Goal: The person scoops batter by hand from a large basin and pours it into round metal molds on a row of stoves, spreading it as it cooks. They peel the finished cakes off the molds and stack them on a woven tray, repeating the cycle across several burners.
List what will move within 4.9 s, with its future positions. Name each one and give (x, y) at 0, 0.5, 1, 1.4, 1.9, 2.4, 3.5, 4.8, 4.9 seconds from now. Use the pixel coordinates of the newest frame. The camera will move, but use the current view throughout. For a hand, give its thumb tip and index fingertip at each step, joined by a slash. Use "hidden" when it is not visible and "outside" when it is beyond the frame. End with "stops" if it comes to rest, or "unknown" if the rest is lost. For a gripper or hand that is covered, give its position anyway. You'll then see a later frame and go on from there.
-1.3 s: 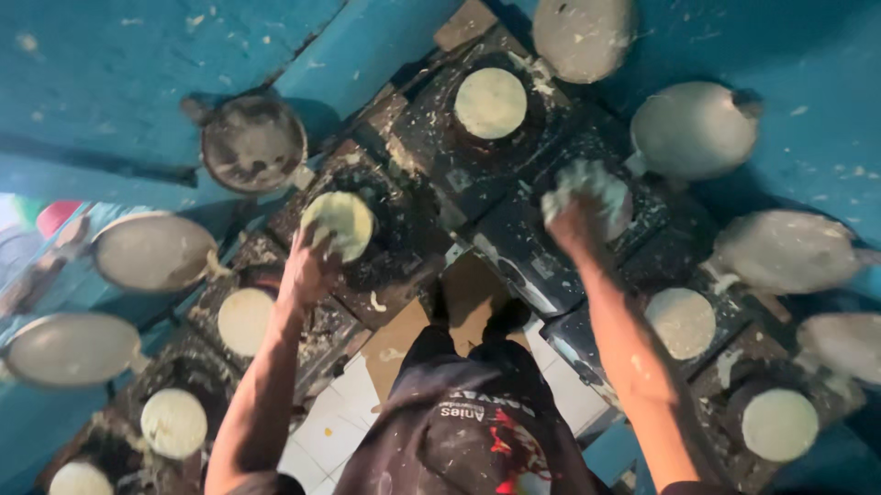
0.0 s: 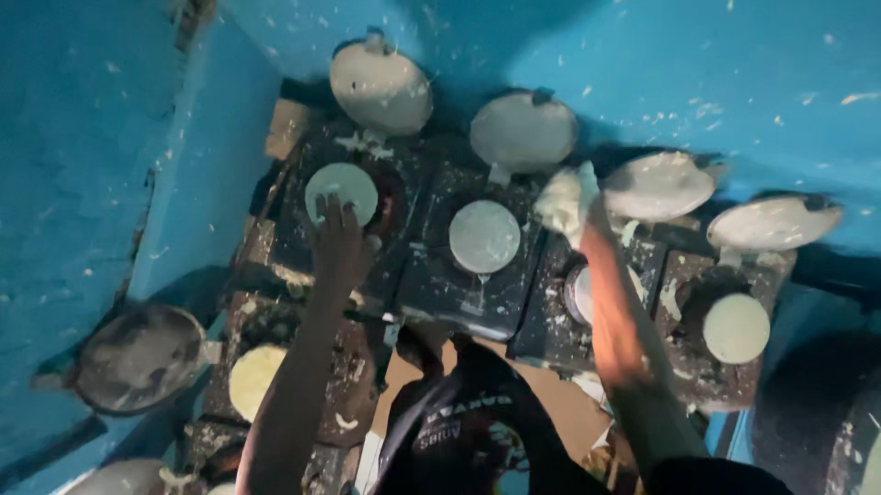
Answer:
lump of white sticky dough: (564, 202) (549, 226) (348, 176) (357, 166) (369, 139) (408, 107) (257, 345) (256, 345) (249, 372)
thin round pale pancake: (341, 195) (319, 176) hidden hidden hidden hidden hidden hidden hidden
left hand: (371, 241)/(349, 207) (314, 177)/(312, 182) (264, 395)/(253, 376) (301, 414)/(291, 383) (299, 389)/(282, 376) (315, 398)/(279, 379) outside outside outside
right hand: (555, 206)/(554, 197) (562, 211)/(549, 207) (347, 184)/(344, 178) (362, 193)/(357, 173) (361, 176)/(366, 154) (392, 113)/(400, 106) (259, 365)/(239, 349) (249, 377)/(243, 346) (243, 388)/(231, 359)

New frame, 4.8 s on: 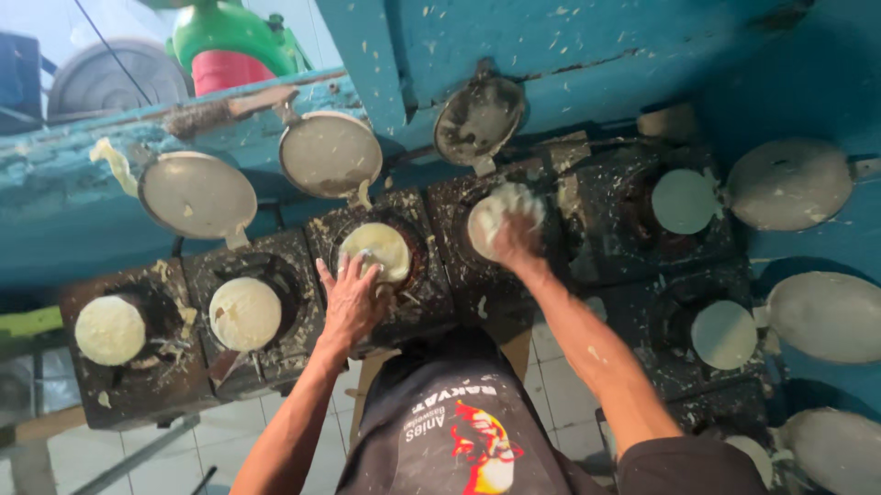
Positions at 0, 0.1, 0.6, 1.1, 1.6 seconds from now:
lump of white sticky dough: (512, 209) (498, 217) (566, 215) (480, 248) (379, 263)
thin round pale pancake: (376, 254) (374, 253) (373, 260) (270, 226) hidden
left hand: (385, 293)/(377, 264) (383, 295)/(377, 267) (381, 311)/(377, 279) (257, 245)/(251, 227) (264, 350)/(251, 326)
right hand: (485, 218)/(499, 197) (489, 220)/(496, 196) (587, 196)/(567, 184) (489, 218)/(465, 223) (364, 290)/(356, 265)

